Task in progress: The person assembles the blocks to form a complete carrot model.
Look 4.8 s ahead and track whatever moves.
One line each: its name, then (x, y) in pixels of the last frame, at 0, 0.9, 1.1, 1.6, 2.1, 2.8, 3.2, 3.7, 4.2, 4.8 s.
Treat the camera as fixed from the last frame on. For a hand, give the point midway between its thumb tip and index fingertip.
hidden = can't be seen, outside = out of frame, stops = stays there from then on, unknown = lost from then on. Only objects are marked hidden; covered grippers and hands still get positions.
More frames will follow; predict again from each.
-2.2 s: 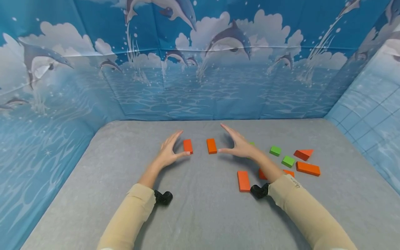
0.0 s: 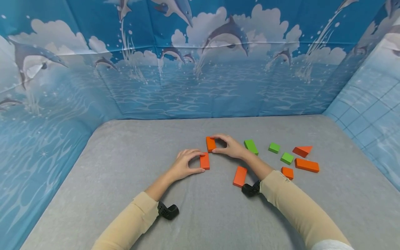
orange rectangular block: (211, 144) (213, 159) stops
red-orange rectangular block: (240, 176) (240, 176) (240, 176) (240, 176) (240, 176) (237, 169) (224, 159) (222, 158) stops
right hand: (217, 144) (219, 160) (220, 161) (224, 158) (247, 174) (243, 171) (231, 160) (227, 159) (228, 160) (258, 157)

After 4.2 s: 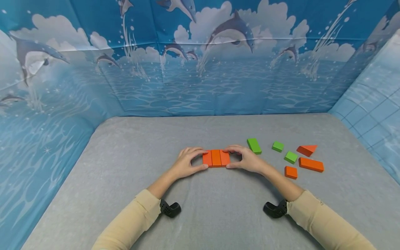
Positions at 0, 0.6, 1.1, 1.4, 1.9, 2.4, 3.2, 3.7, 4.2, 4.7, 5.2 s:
small orange square block: (268, 170) (268, 170) (268, 170) (266, 170) (229, 164) (213, 169) stops
small orange square block: (291, 172) (291, 172) (291, 172) (291, 172) (291, 172) (291, 172) (291, 172) (291, 172) (291, 172) (291, 172) (270, 163)
right hand: (230, 159) (261, 156) (275, 171) (272, 171) (236, 166) (219, 170) (219, 172) (246, 159) (294, 168) (297, 174) (276, 165)

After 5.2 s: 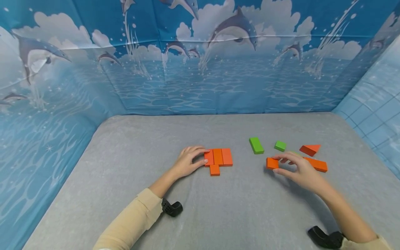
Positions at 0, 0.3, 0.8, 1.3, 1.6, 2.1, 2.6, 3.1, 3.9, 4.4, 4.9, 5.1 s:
small orange square block: (273, 163) (244, 164) (225, 168) stops
long orange rectangular block: (316, 165) (316, 165) (316, 165) (316, 165) (316, 165) (316, 165) (316, 165) (314, 164) (252, 166) (224, 176) (221, 179) (221, 179)
right hand: (279, 165) (251, 166) (232, 169) (230, 170) (230, 170) (277, 156) (323, 163) (326, 165) (264, 167) (236, 177) (232, 180) (232, 180)

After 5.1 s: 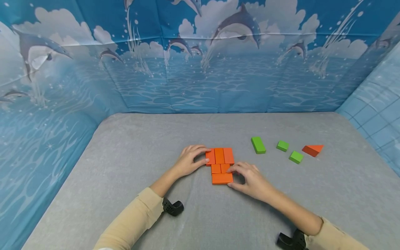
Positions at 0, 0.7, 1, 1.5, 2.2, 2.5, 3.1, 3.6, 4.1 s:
orange triangular block: (314, 149) (314, 149) (314, 149) (314, 149) (313, 150) (312, 149) (258, 153) (227, 178) (222, 184)
right hand: (233, 179) (233, 179) (234, 178) (288, 143) (320, 148) (320, 147) (265, 156) (234, 181) (228, 187)

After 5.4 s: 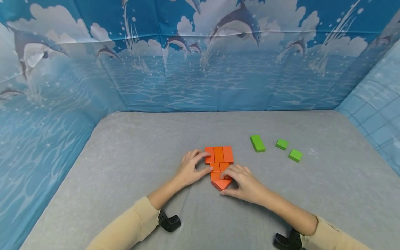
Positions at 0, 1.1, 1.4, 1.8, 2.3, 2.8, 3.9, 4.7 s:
long green rectangular block: (258, 143) (258, 143) (258, 143) (258, 143) (254, 142) (230, 132) (216, 142) (216, 143)
right hand: (227, 187) (259, 142) (264, 144) (265, 146) (262, 144) (240, 134) (227, 140) (227, 141)

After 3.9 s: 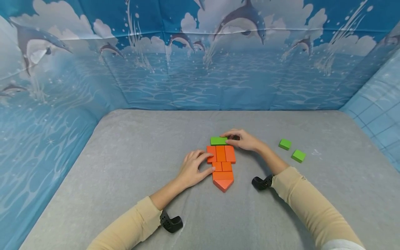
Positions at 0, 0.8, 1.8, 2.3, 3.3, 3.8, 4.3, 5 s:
small green square block: (299, 156) (299, 156) (299, 156) (299, 155) (283, 141) (247, 132) (231, 135) (229, 135)
right hand: (230, 139) (229, 141) (289, 136) (306, 152) (290, 140) (254, 133) (238, 135) (236, 136)

